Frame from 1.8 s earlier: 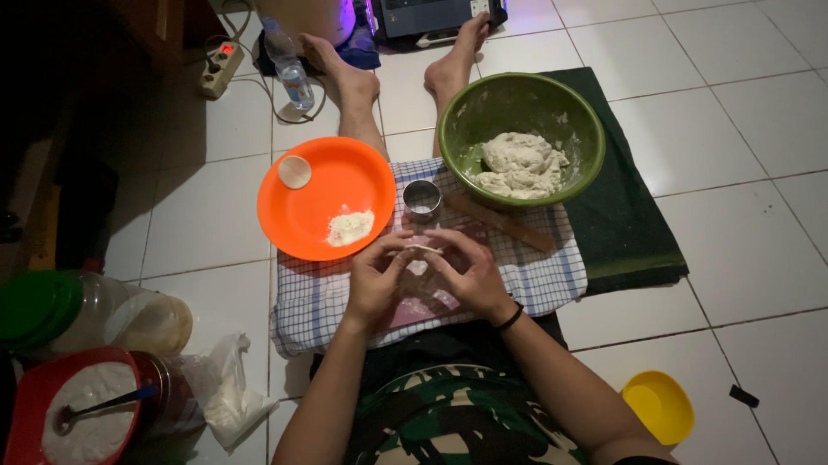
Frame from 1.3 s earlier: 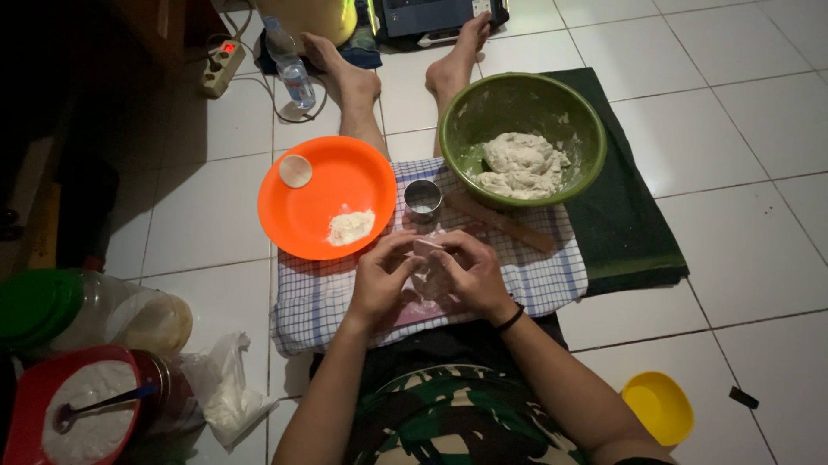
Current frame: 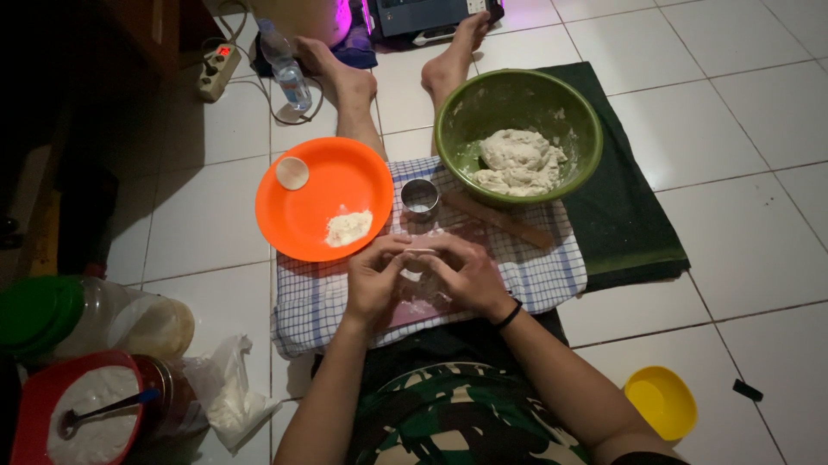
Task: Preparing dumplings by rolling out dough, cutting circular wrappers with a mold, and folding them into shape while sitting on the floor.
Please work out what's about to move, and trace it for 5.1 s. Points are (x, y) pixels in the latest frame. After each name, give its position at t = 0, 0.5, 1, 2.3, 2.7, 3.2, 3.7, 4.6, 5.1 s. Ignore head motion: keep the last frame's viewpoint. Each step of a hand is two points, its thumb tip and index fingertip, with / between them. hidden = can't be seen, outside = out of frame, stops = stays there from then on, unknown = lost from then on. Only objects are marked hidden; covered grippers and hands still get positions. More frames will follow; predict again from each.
left hand: (416, 254)/(414, 248) (415, 249)/(413, 243) (421, 258)/(417, 245) (428, 262)/(421, 241) (417, 256)/(410, 236) (416, 256)/(411, 247) (417, 259)/(410, 231) (421, 261)/(414, 240) (424, 262)/(421, 247)
right hand: (418, 262)/(414, 248) (421, 259)/(418, 237) (423, 254)/(422, 242) (428, 249)/(422, 233) (418, 259)/(417, 249) (418, 265)/(416, 242) (423, 260)/(420, 251) (420, 261)/(420, 253) (424, 254)/(424, 247)

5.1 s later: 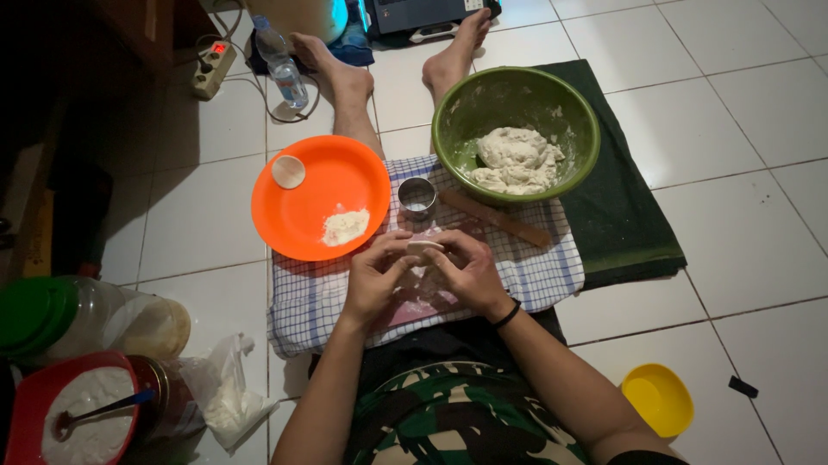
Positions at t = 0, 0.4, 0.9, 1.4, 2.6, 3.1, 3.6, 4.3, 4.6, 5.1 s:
left hand: (422, 261)/(419, 246) (407, 251)/(404, 247) (413, 259)/(413, 247) (408, 250)/(406, 245) (419, 254)/(415, 233) (413, 252)/(411, 243) (415, 254)/(412, 246) (409, 248)/(408, 242) (408, 247)/(406, 237) (420, 259)/(411, 226)

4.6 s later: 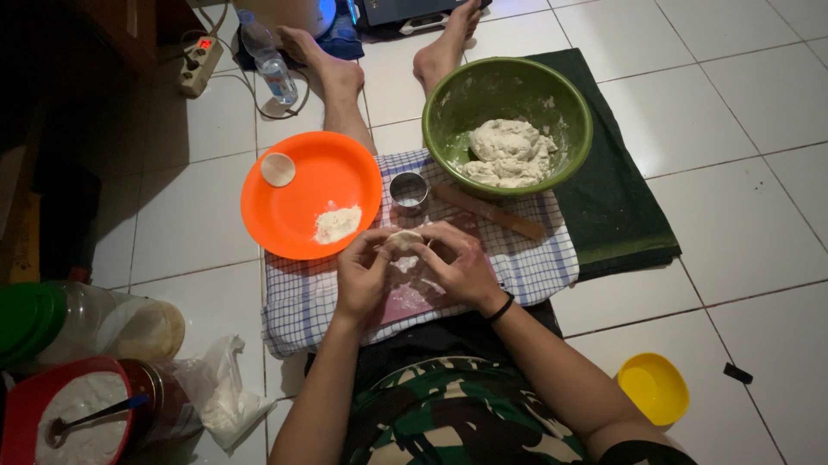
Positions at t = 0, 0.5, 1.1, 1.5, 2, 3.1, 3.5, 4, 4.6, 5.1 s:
left hand: (401, 244)/(399, 234) (414, 256)/(404, 223) (409, 253)/(404, 232) (401, 245)/(400, 238) (404, 250)/(399, 241) (415, 259)/(409, 234) (404, 248)/(401, 246) (420, 259)/(418, 248) (413, 258)/(408, 234) (411, 253)/(411, 251)

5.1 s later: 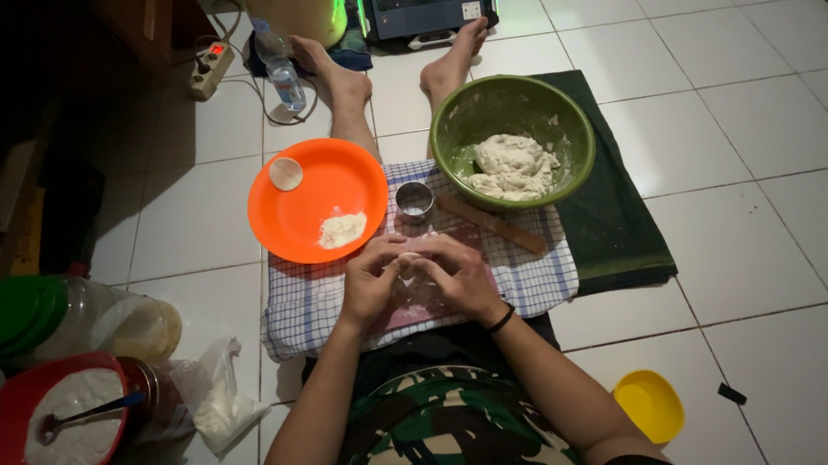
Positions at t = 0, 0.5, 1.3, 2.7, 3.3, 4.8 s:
left hand: (414, 258)/(414, 256) (415, 259)/(414, 250) (408, 255)/(410, 250) (410, 260)/(407, 244) (406, 255)/(404, 249) (421, 265)/(411, 237)
right hand: (412, 263)/(407, 250) (419, 257)/(417, 239) (416, 259)/(413, 250) (414, 267)/(411, 259) (409, 266)/(404, 245) (424, 254)/(425, 245)

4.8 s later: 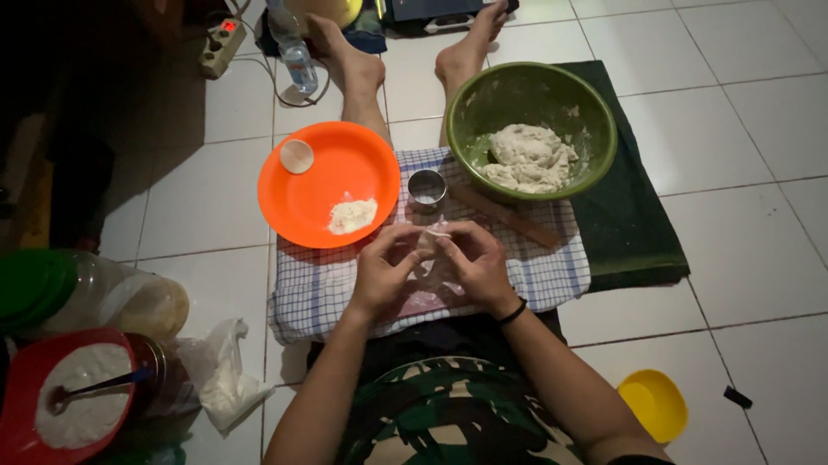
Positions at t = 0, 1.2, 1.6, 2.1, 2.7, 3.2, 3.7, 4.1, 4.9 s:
small round dough wrapper: (433, 238) (427, 262) (428, 256) (425, 252) (427, 246) (424, 246) (431, 240) (430, 247) (427, 237)
left hand: (431, 254)/(423, 226) (399, 227)/(406, 215) (398, 228)/(406, 217) (400, 227)/(408, 216) (425, 257)/(426, 241) (424, 251)/(424, 244) (430, 244)/(430, 238) (422, 242)/(421, 232) (429, 240)/(428, 234)
right hand: (435, 243)/(437, 234) (423, 269)/(427, 244) (441, 249)/(426, 247) (426, 257)/(435, 234) (433, 250)/(429, 238) (430, 259)/(427, 244) (433, 248)/(433, 238) (435, 248)/(434, 242) (435, 239)/(432, 231)

